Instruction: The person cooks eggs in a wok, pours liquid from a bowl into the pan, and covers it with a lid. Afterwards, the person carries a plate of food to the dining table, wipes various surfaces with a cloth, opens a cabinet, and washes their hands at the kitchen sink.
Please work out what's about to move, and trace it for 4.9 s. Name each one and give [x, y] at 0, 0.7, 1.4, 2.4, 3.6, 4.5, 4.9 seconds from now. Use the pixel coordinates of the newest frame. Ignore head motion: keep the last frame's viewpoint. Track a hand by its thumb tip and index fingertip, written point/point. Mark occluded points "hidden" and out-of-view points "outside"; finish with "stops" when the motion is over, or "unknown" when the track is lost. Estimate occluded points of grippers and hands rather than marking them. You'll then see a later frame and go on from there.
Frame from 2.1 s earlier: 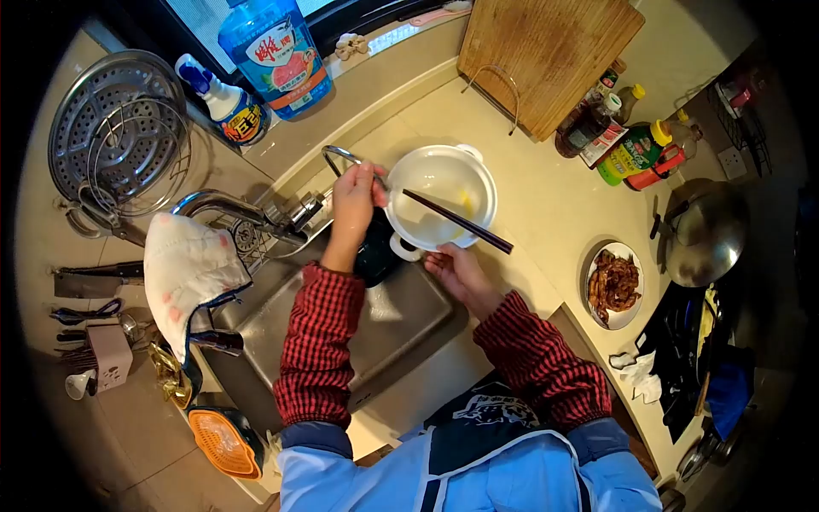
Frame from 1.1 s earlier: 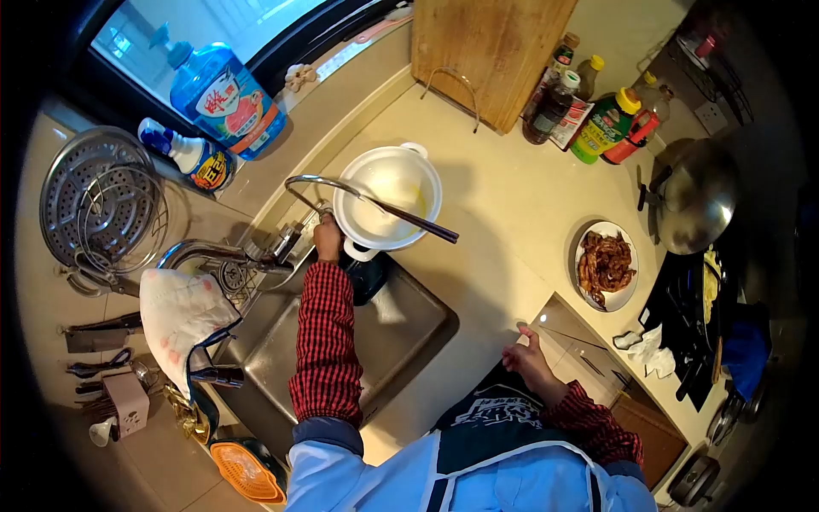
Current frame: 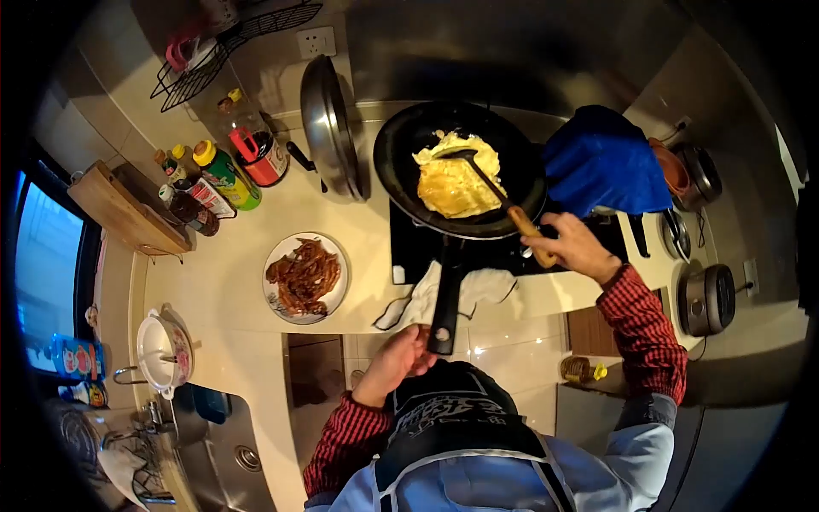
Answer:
wooden-handled metal spatula: [502, 198] [510, 171] [521, 137] [580, 138] [564, 176] [551, 237] [533, 178]
left hand: [415, 328]/[436, 333] [469, 313]/[481, 311] [458, 312]/[473, 312] stops
right hand: [550, 249]/[530, 240] [551, 213]/[537, 198] [561, 135]/[560, 128] [615, 115]/[611, 115] [615, 193]/[614, 186] [618, 274]/[612, 269] [586, 201]/[584, 184]

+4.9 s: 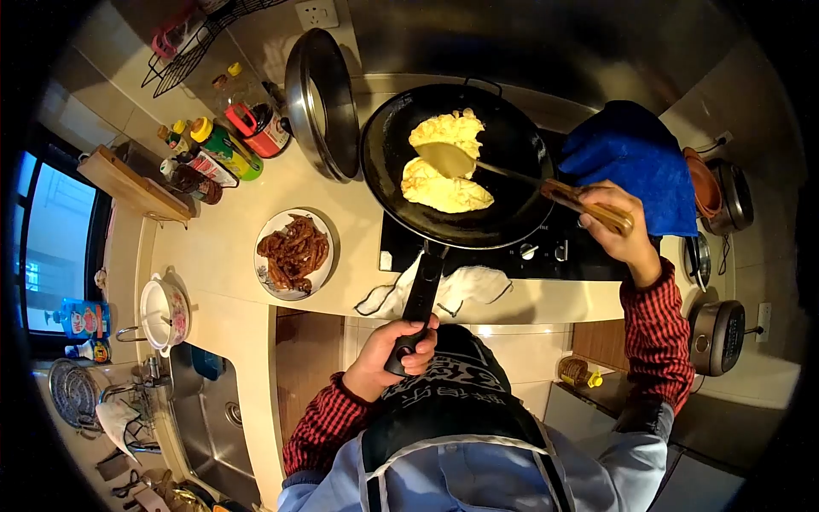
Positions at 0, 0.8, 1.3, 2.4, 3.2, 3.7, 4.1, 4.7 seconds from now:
wooden-handled metal spatula: [531, 183] [576, 148] [514, 148] [577, 150] [534, 140] [515, 132] [503, 131] [542, 129]
right hand: [589, 222]/[590, 201] [629, 165]/[629, 152] [572, 155]/[567, 150] [619, 155]/[620, 147] [572, 148]/[575, 140] [569, 143]/[571, 134] [556, 139]/[558, 126] [582, 138]/[585, 130]

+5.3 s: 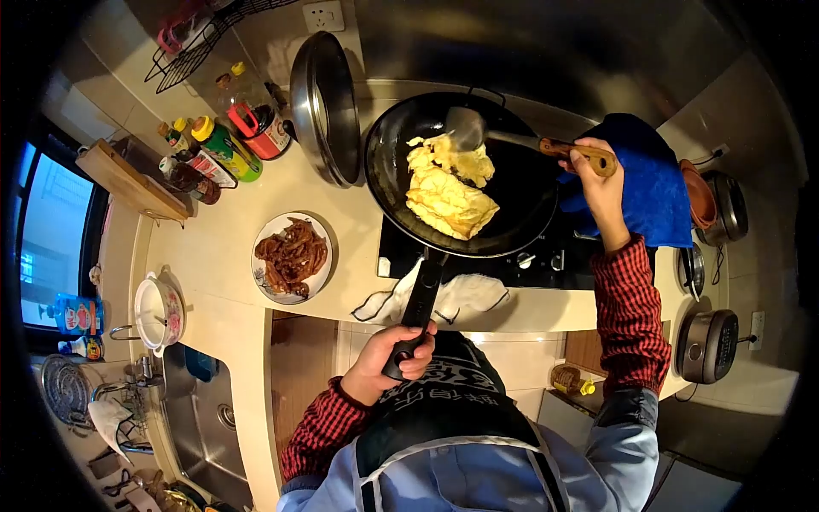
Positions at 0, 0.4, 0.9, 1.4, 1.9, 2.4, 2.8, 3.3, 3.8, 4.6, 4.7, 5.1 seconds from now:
pair of dark chopsticks: [161, 320] [161, 320] [161, 320] [161, 320] [161, 320] [161, 320] [161, 320] [161, 320] [161, 320] [141, 301] [140, 295] [138, 303]
wooden-handled metal spatula: [529, 142] [547, 151] [545, 178] [537, 185] [494, 209] [503, 197] [506, 172] [493, 204] [493, 207] stops
thin gooseneck faucet: [118, 330] [118, 330] [118, 330] [118, 330] [118, 330] [118, 330] [118, 330] [118, 330] [118, 330] [133, 326] stops
left hand: [415, 328]/[433, 331] [415, 328]/[435, 329] [432, 325]/[450, 324] [424, 326]/[448, 322] [423, 344]/[448, 330] [427, 354]/[446, 336] [428, 355]/[445, 337] [373, 349]/[384, 338] [164, 369]/[166, 366] [155, 334]/[165, 338] stops
right hand: [576, 153]/[577, 144] [586, 171]/[589, 161] [604, 188]/[605, 181] [591, 233]/[593, 222] [551, 270]/[538, 258] [552, 256]/[535, 245] [546, 224]/[532, 213] [528, 265]/[501, 257] [232, 324]/[216, 316] [138, 299]/[142, 299] [135, 296]/[140, 295] [135, 304]/[139, 302]

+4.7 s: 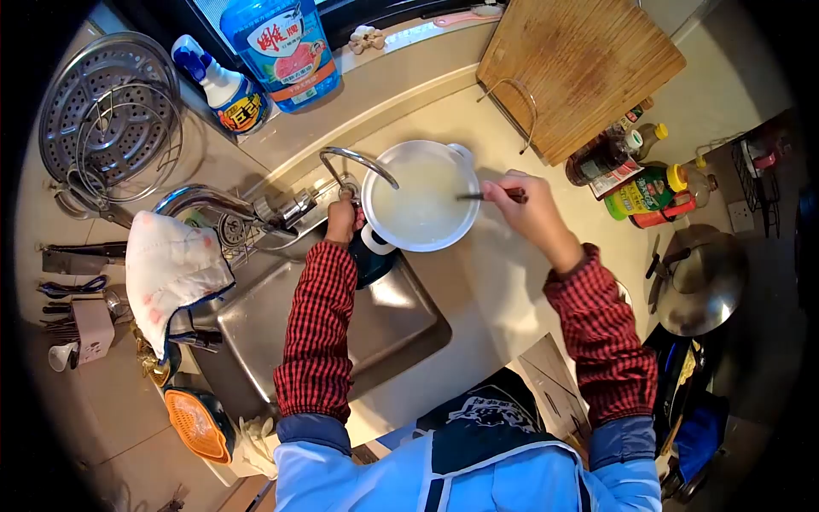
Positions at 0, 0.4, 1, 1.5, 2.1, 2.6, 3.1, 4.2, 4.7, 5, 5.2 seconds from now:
white two-handled bowl: [420, 196] [420, 196] [420, 196] [420, 196] [420, 196] [420, 196] [420, 196] [662, 362] [712, 373] [709, 362] [705, 355]
pair of dark chopsticks: [491, 196] [452, 181] [486, 194] [479, 199] [439, 203] [441, 204] [481, 191] [707, 421] [728, 457] [723, 444] [714, 424]
left hand: [347, 187]/[361, 203] [341, 186]/[359, 198] [360, 190]/[367, 202] [364, 195]/[360, 209] [364, 193]/[362, 208] [366, 207]/[349, 205] [363, 209]/[362, 218] [642, 376]/[631, 364] [713, 385]/[709, 376] [713, 372]/[710, 361] [711, 362]/[708, 351]
right hand: [487, 189]/[491, 194] [455, 183]/[456, 183] [478, 191]/[480, 187] [467, 192]/[472, 190] [443, 199]/[443, 199] [448, 199]/[447, 201] [492, 184]/[481, 188] [720, 422]/[709, 423] [737, 459]/[732, 454] [732, 446]/[726, 444] [721, 424]/[716, 425]

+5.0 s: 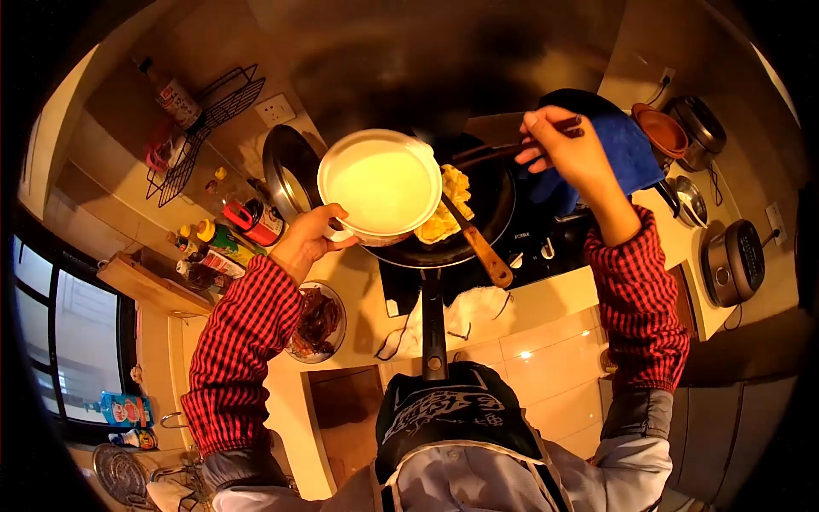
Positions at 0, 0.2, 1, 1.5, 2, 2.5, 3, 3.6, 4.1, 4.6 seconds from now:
white two-handled bowl: [380, 186] [379, 186] [381, 181] [380, 177] [381, 167] [381, 129] [393, 137] [386, 135] [224, 329] [228, 349]
pair of dark chopsticks: [514, 146] [482, 168] [460, 180] [461, 186] [463, 189] [475, 193] [494, 199] [522, 193] [507, 223] [454, 234]
left hand: [345, 208]/[347, 206] [345, 205]/[345, 203] [344, 189]/[342, 193] [347, 178]/[340, 181] [345, 172]/[334, 174] [351, 159]/[338, 160] [361, 159]/[351, 158] [365, 176]/[364, 172] [237, 373]/[242, 365] [244, 377]/[247, 376]
right hand: [527, 115]/[523, 131] [487, 148]/[489, 160] [456, 165]/[457, 174] [461, 172]/[460, 176] [469, 179]/[468, 184] [485, 193]/[484, 193] [507, 197]/[504, 199] [539, 193]/[534, 195] [506, 207]/[501, 211] [436, 223]/[441, 223]

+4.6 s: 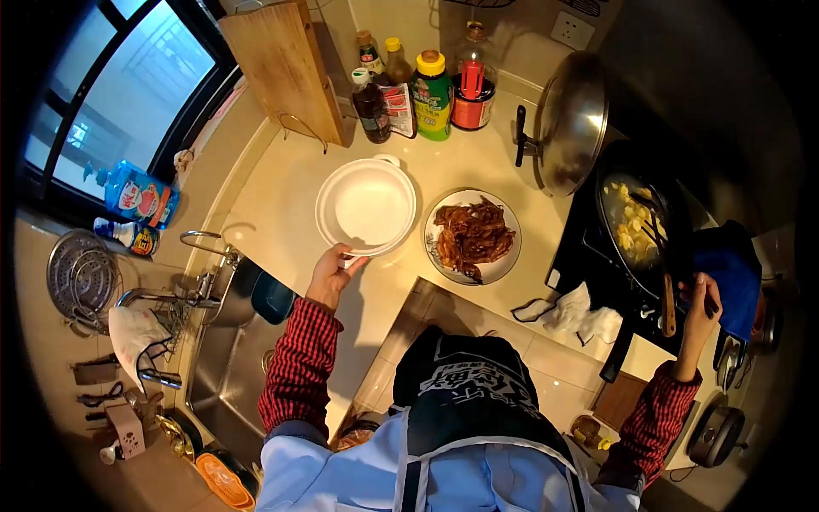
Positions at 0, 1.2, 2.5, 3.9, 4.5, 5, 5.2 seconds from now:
white two-handled bowl: [366, 206] [363, 203] [474, 215] [483, 222] stops
pair of dark chopsticks: [701, 292] [295, 249] [296, 260] [296, 260] [296, 260] [296, 260] hidden
wooden-handled metal spatula: [664, 265] [664, 265] [664, 265] [664, 265] [697, 259] [696, 242] [690, 248]
white plate of braised meat: [472, 236] [472, 236] [524, 321] [367, 252] [368, 229] [381, 211] hidden
left hand: [348, 244]/[351, 245] [297, 255]/[296, 233] [443, 246]/[442, 236] [337, 284]/[342, 283] [343, 265]/[338, 269] [501, 143]/[496, 138] [509, 131]/[508, 129]
right hand: [702, 277]/[695, 275] [403, 316]/[403, 306] [545, 364]/[549, 351] [658, 352]/[660, 334] [714, 307]/[717, 295] [715, 269]/[724, 262] [703, 271]/[709, 259]

